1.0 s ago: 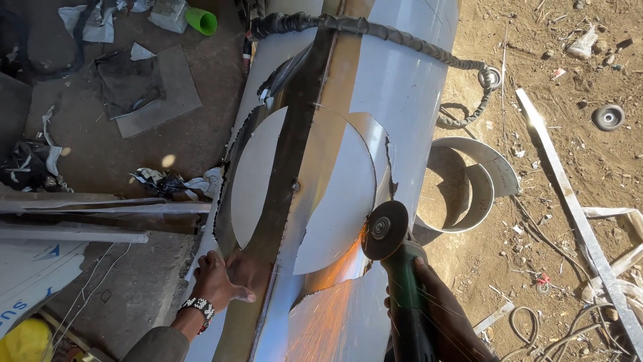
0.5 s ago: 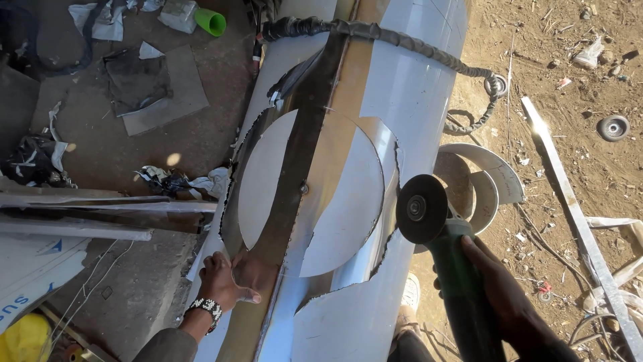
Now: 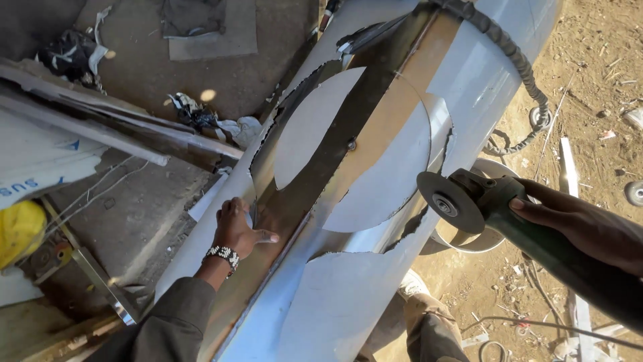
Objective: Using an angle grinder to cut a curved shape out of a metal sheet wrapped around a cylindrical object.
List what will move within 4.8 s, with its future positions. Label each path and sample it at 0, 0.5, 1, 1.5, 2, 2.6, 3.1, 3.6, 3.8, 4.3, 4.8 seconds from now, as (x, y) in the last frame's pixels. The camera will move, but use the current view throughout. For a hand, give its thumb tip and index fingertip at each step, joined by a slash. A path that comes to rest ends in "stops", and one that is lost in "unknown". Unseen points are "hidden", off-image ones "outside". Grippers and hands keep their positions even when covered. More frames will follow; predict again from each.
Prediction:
green and black angle grinder: (517, 223) (493, 193) (478, 185) (462, 200) (452, 210) (445, 207) (441, 206) (435, 218) (435, 211) (431, 216) (422, 224)
left hand: (277, 240)/(248, 212) (258, 272)/(233, 280) outside outside outside outside outside outside stops
right hand: (513, 204)/(493, 186) (468, 182)/(446, 162) (457, 185)/(427, 168) (436, 216)/(402, 186) (426, 224)/(390, 194) (418, 223)/(390, 183) (412, 218)/(383, 185) (413, 227)/(374, 199) (405, 226)/(380, 185) (398, 230)/(382, 189) (389, 234)/(373, 198)

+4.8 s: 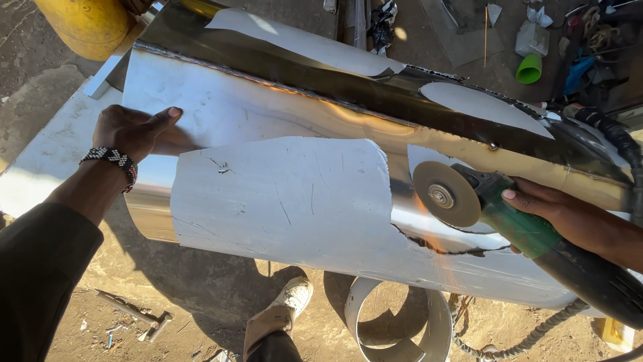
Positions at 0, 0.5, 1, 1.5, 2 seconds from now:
green and black angle grinder: (518, 225) (511, 211) (508, 199) (502, 185) (501, 165)
left hand: (183, 112)/(168, 132) (182, 110)/(166, 132) (179, 105)/(171, 123) (180, 101)/(174, 121) (180, 98)/(175, 117)
right hand: (502, 192)/(507, 170) (501, 175)/(479, 182) (502, 157)/(481, 181) (505, 143)/(475, 179) (507, 124)/(476, 163)

